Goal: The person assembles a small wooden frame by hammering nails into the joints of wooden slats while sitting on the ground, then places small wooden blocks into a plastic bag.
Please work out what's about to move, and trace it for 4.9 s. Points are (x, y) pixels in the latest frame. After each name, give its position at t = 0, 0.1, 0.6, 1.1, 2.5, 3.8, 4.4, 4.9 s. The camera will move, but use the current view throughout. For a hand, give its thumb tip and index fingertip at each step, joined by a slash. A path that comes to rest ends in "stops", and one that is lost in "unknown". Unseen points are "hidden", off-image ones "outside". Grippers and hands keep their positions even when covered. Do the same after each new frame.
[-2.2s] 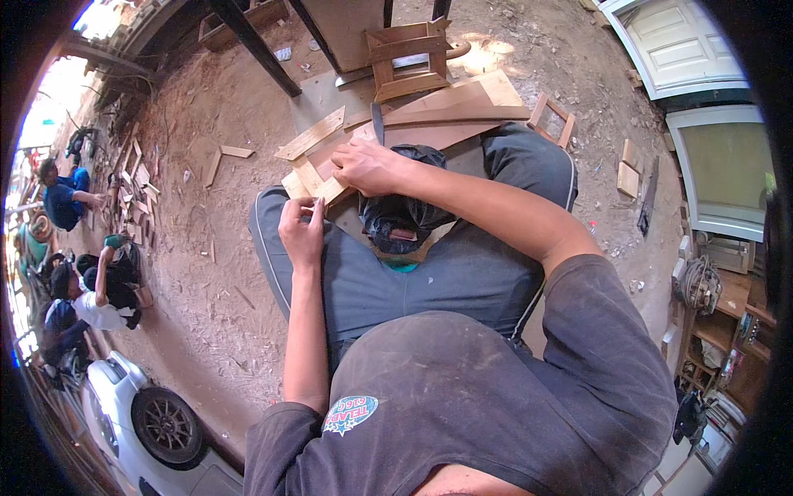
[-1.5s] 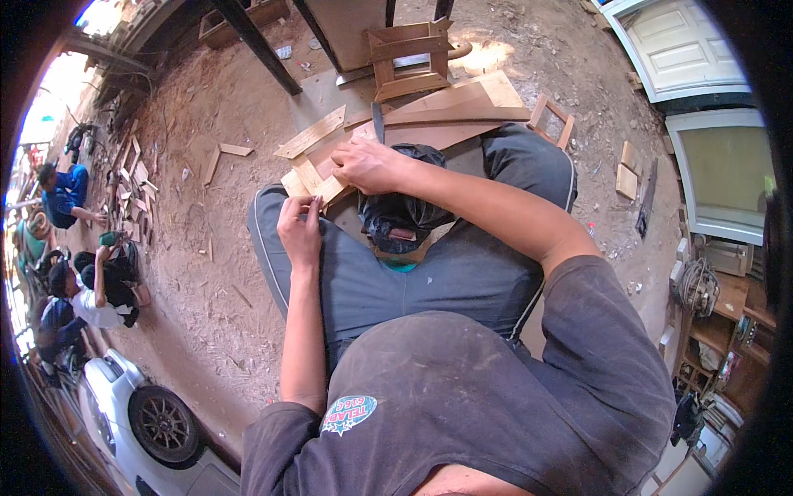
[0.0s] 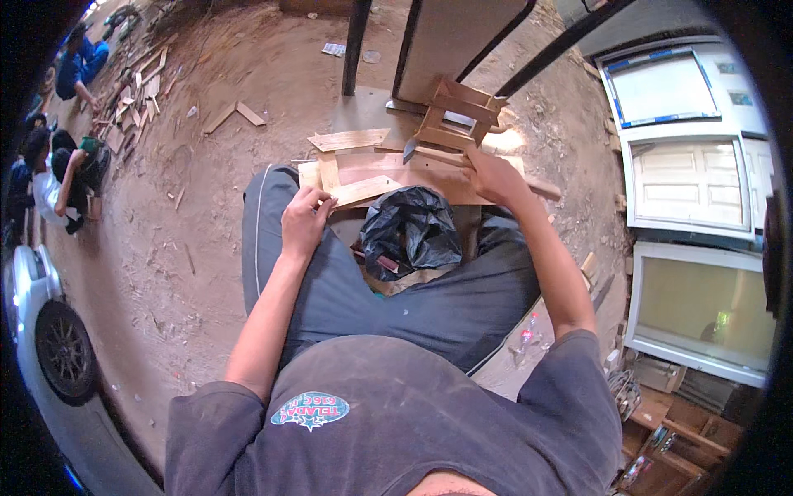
wooden-handled hammer: (461, 161) (457, 169) (383, 190) (385, 190) (383, 190) (381, 189) (380, 234) (377, 200)
right hand: (463, 172)/(470, 160) (454, 179)/(460, 165) (395, 201)/(403, 187) (396, 203)/(402, 190) (396, 202)/(400, 189) (395, 204)/(404, 193) (386, 255)/(392, 243) (388, 226)/(391, 206)

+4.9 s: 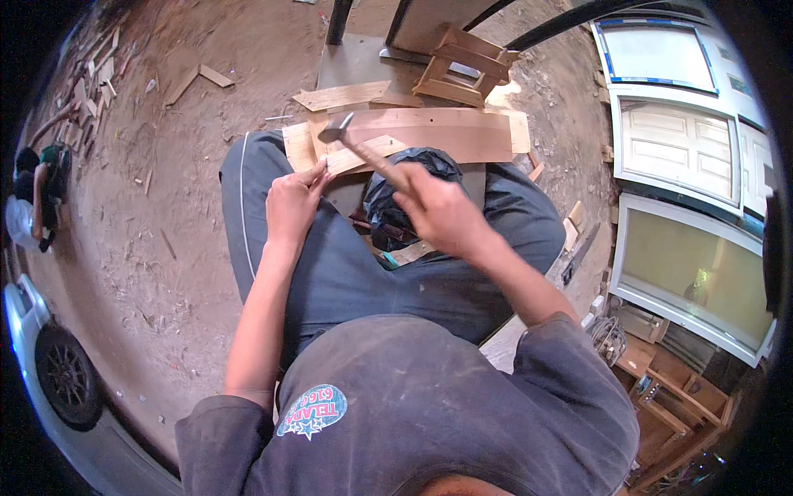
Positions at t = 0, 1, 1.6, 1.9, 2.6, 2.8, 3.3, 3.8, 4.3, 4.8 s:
wooden-handled hammer: (384, 167) (386, 162) (396, 162) (388, 163) (408, 127) (387, 124) (350, 137) (349, 133) (361, 110) (401, 80)
three-slat pale wooden frame: (325, 131) (326, 135) (328, 131) (327, 133) (329, 131) (326, 132) (320, 130) (317, 126) (313, 127) (279, 110)
left hand: (330, 174)/(323, 161) (332, 176)/(326, 163) (333, 174)/(326, 164) (333, 174)/(326, 165) (325, 175)/(304, 160) (322, 169)/(302, 164) (317, 167)/(301, 158) (317, 162)/(306, 159) (299, 165)/(303, 167) (245, 158)/(255, 156)
right hand: (399, 197)/(401, 174) (399, 174)/(412, 163) (394, 177)/(414, 167) (396, 178)/(414, 168) (413, 150)/(430, 155) (398, 150)/(417, 151) (369, 166)/(381, 146) (372, 149)/(374, 137) (373, 143)/(384, 119) (393, 118)/(407, 106)

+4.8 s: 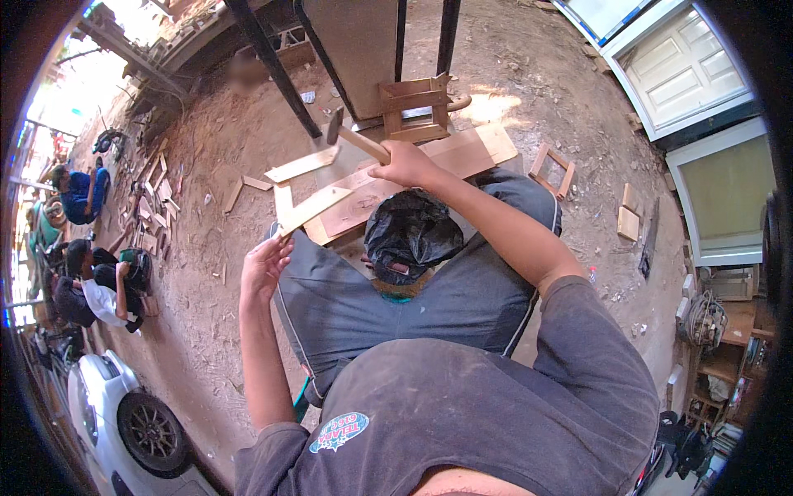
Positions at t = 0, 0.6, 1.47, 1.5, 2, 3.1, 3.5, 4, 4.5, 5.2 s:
wooden-handled hammer: (367, 145) (415, 178) (396, 156) (396, 156) (399, 155) (399, 158) (403, 159) (406, 164) (403, 162) (411, 160)
three-slat pale wooden frame: (289, 198) (277, 184) (358, 167) (358, 167) (362, 161) (364, 161) (364, 162) (368, 163) stops
left hand: (274, 237)/(283, 235) (250, 221)/(262, 221) (326, 173)/(327, 180) (321, 170)/(321, 175) (395, 197)/(379, 180) (377, 200)/(364, 179) (386, 197)/(367, 170) (387, 197)/(370, 169) (387, 193)/(371, 160) (392, 188)/(383, 150)
right hand: (371, 176)/(384, 163) (412, 200)/(409, 196) (396, 186)/(409, 165) (396, 187)/(409, 165) (401, 183)/(412, 159) (402, 186)/(413, 161) (403, 186)/(418, 163) (405, 190)/(421, 166) (403, 191)/(418, 168) (409, 181)/(424, 162)

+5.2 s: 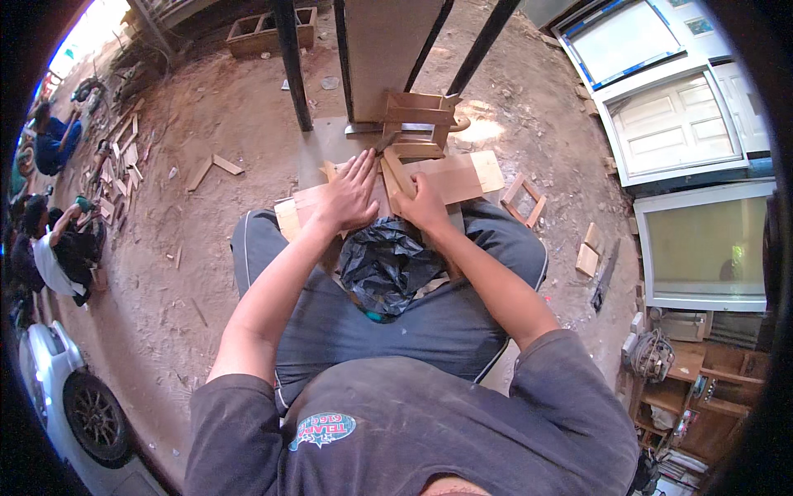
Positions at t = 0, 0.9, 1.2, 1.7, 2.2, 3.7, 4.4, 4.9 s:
wooden-handled hammer: (399, 174) (371, 176) (373, 171) (386, 160) (403, 171) (372, 179) (378, 177) (369, 182)
left hand: (375, 199)/(373, 158) (378, 197)/(377, 158) (380, 197)/(379, 159) (383, 201)/(377, 162) (384, 199)/(376, 161) (379, 197)/(384, 166) stops
right hand: (394, 195)/(411, 177) (384, 192)/(392, 186) (384, 191)/(393, 183) (392, 181)/(404, 174) (391, 198)/(416, 181) (387, 196)/(393, 189) (386, 196)/(391, 180) (385, 199)/(392, 191)

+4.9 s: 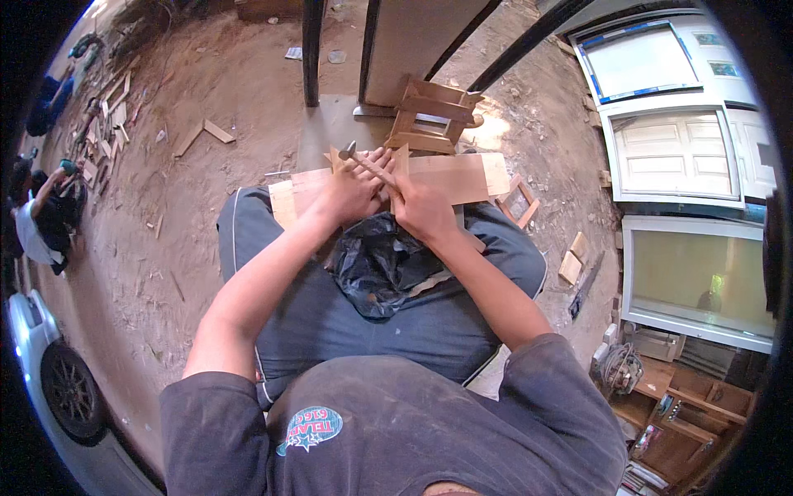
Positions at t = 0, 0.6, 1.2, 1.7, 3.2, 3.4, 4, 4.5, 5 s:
wooden-handled hammer: (377, 171) (409, 144) (391, 162) (394, 149) (377, 181) (394, 166) (379, 192) (387, 163) (387, 165)
three-slat pale wooden frame: (365, 165) (368, 161) (358, 162) (349, 146) (326, 200) (307, 208) (262, 209) (310, 192) (326, 203)
left hand: (379, 192)/(392, 159) (378, 196)/(395, 174) (342, 167)/(320, 155) (313, 151)/(298, 140) (307, 169)/(309, 158) (291, 162)/(307, 145) (251, 160)/(279, 141) (312, 153)/(309, 149) (327, 177)/(321, 157)
right hand: (392, 191)/(400, 183) (409, 169)/(424, 168) (390, 197)/(410, 183) (385, 187)/(407, 171) (392, 198)/(402, 191) (407, 191)/(414, 193) (393, 215)/(400, 217) (397, 185)/(406, 179) (395, 184)/(401, 179)

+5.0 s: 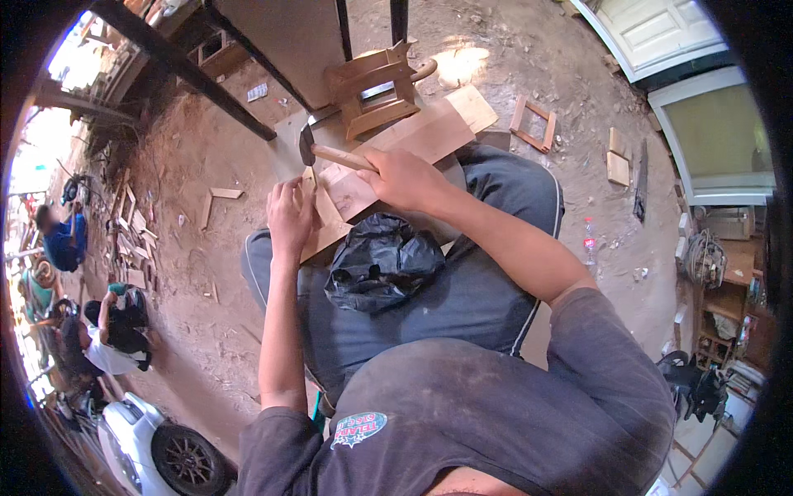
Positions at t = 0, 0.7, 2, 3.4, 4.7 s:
wooden-handled hammer: (347, 159) (339, 174) (346, 180) (364, 151) (360, 168)
left hand: (311, 193)/(298, 179) (341, 193)/(300, 178) (348, 193)/(309, 175) (353, 190)/(305, 174) (305, 189)/(290, 175)
right hand: (362, 173)/(369, 164) (360, 185)/(370, 175) (370, 187)/(378, 182) (381, 174)/(396, 170) (374, 182)/(392, 180)

